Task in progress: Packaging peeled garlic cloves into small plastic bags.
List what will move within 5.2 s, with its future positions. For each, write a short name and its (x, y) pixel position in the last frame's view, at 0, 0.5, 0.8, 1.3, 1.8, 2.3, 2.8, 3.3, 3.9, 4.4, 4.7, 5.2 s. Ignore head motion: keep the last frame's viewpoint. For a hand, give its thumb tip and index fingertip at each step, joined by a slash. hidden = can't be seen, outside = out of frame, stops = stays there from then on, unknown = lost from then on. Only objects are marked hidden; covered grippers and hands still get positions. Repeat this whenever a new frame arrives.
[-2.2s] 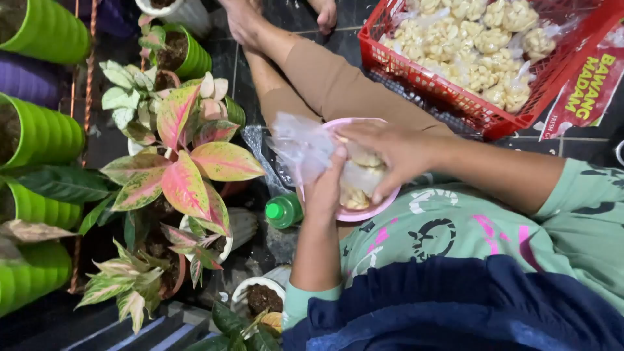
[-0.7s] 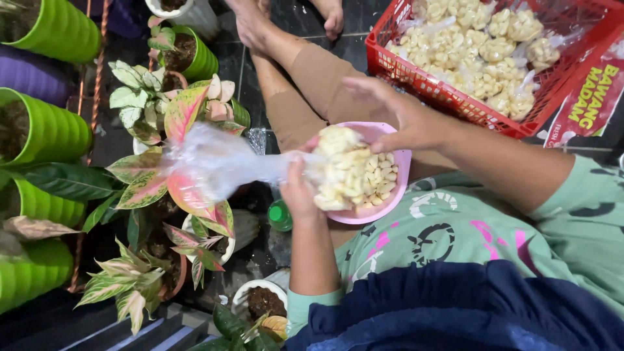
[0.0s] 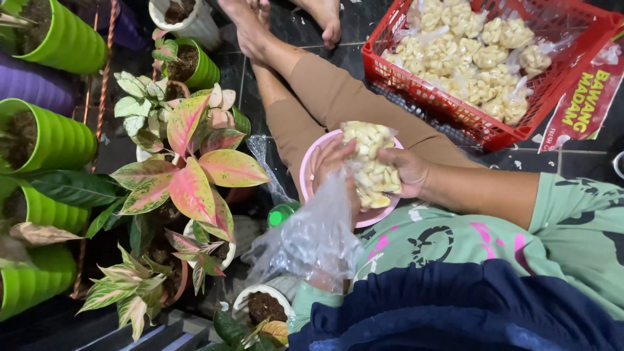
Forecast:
bunch of clear plastic garlic bags: (356, 175) (382, 130) (415, 98) (343, 182) (343, 177) (343, 172) (338, 171) (338, 173) (341, 173) (341, 183) (347, 175) (343, 174)
left hand: (337, 165)/(337, 163) (279, 214)/(266, 184) (341, 215)/(326, 182) (329, 196)/(326, 168) (343, 208)/(317, 192) (321, 195)/(302, 164) (323, 185)/(302, 160) (316, 187)/(314, 174) (328, 184)/(328, 178) (352, 198)/(346, 186) (341, 195)/(339, 191) (324, 189)/(319, 174)
right hand: (375, 154)/(348, 151) (408, 118)/(380, 91) (430, 121)/(405, 74) (358, 196)/(330, 164) (379, 197)/(377, 174) (371, 175)/(361, 149) (367, 180)/(350, 161) (360, 184)/(352, 183) (356, 166)/(351, 162) (341, 175)/(338, 172) (374, 183)/(351, 143) (346, 162)/(343, 160)

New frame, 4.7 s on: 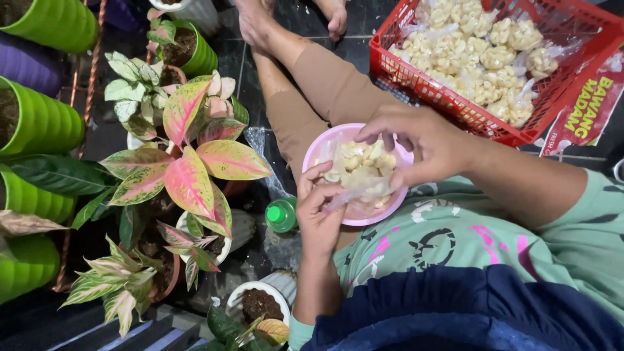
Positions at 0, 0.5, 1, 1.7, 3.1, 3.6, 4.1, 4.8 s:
bunch of clear plastic garlic bags: (356, 175) (350, 174) (352, 176) (345, 180) (350, 180) (341, 178) (340, 180) (347, 178)
left hand: (346, 195)/(345, 192) (330, 188)/(326, 173) (334, 179)/(335, 176) (302, 205)/(316, 208) (362, 192)/(351, 178) (326, 189)/(316, 165) (327, 172)/(316, 162) (319, 178)/(320, 181)
right hand: (386, 185)/(363, 142) (353, 161)/(350, 159) (365, 168)/(361, 167) (382, 133)/(374, 124) (351, 146)/(352, 149) (343, 138)/(348, 135) (328, 155)/(320, 149) (383, 146)/(386, 144)

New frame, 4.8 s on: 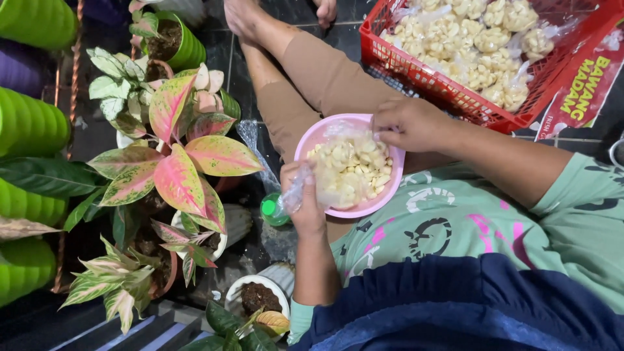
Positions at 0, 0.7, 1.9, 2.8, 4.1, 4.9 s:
bunch of clear plastic garlic bags: (339, 171) (343, 175) (342, 163) (541, 26) outside hidden
left hand: (311, 172)/(312, 175) (335, 177)/(330, 173) (320, 174)/(309, 123) (354, 183)/(338, 147) (344, 183)/(329, 150) (363, 185)/(348, 156)
right hand: (375, 137)/(378, 135) (363, 143)/(381, 150) (337, 174)/(325, 155) outside/(623, 17) outside (606, 24)/(613, 14)

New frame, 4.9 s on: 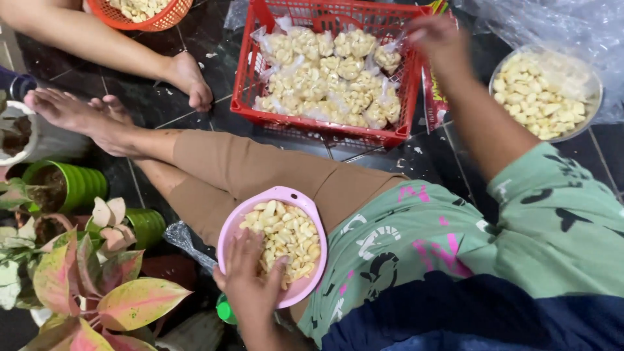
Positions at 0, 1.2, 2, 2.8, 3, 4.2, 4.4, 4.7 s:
small clear bag of peeled garlic: hidden (318, 70) (277, 214) (250, 293) (247, 283) (240, 290) (259, 291) (266, 286)
left hand: (288, 258)/(265, 234) (235, 271)/(216, 266) (254, 263)/(254, 267) (160, 350)/(184, 333) (190, 338)/(214, 319) outside outside (221, 320)/(218, 318)
right hand: (419, 33)/(419, 25) (331, 75)/(319, 67) (279, 212)/(253, 198) (283, 262)/(257, 245) (272, 279)/(229, 236) (316, 120)/(319, 102) (322, 119)/(333, 106) (327, 85)/(332, 85)

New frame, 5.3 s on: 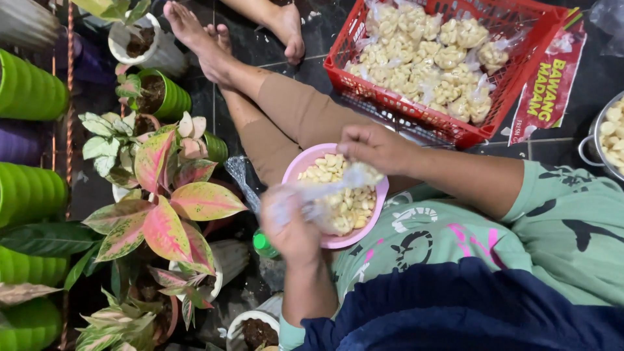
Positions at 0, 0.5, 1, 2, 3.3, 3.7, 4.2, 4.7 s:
small clear bag of peeled garlic: (327, 214) (299, 212) (316, 196) (331, 200) (330, 201) (326, 200) (313, 208) (318, 200)
small clear bag of peeled garlic: (472, 107) (472, 107) (468, 107) (476, 111) (348, 176) (355, 174) (342, 188) hidden
left hand: (293, 195)/(289, 196) (250, 231)/(237, 231) (244, 228)/(231, 227) (269, 212)/(262, 213) (329, 183)/(335, 166) (353, 183)/(345, 188) (284, 181)/(291, 189) (298, 218)/(246, 146)
right hand: (338, 148)/(343, 154) (339, 186)/(321, 173) (460, 90)/(481, 79) (476, 102)/(475, 103) (342, 194)/(334, 178) (354, 178)/(355, 167) (357, 181)/(335, 149) (298, 184)/(284, 176)

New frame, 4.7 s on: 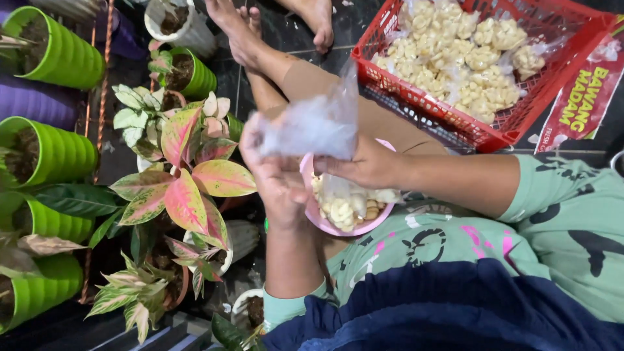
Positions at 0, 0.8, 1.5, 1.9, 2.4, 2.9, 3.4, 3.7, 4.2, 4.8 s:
small clear bag of peeled garlic: (336, 185) (315, 187) (311, 174) (339, 185) (329, 183) (325, 178) (316, 176) (320, 171) (322, 183) (357, 148)
left hand: (317, 198)/(272, 124) (313, 168)/(302, 165) (242, 169)/(269, 178) (338, 169)/(315, 150) (301, 164)/(313, 143) (311, 175)/(309, 159) (304, 170)/(310, 156) (302, 171)/(315, 161) (297, 177)/(321, 175) (373, 170)/(379, 171)
right hand: (318, 168)/(305, 159) (316, 192)/(293, 161) (350, 185)/(331, 136) (352, 191)/(337, 152) (339, 180)/(329, 160) (319, 181)/(322, 175) (314, 197)/(315, 185) (307, 204)/(308, 188) (304, 179)/(308, 155) (359, 146)/(337, 150)

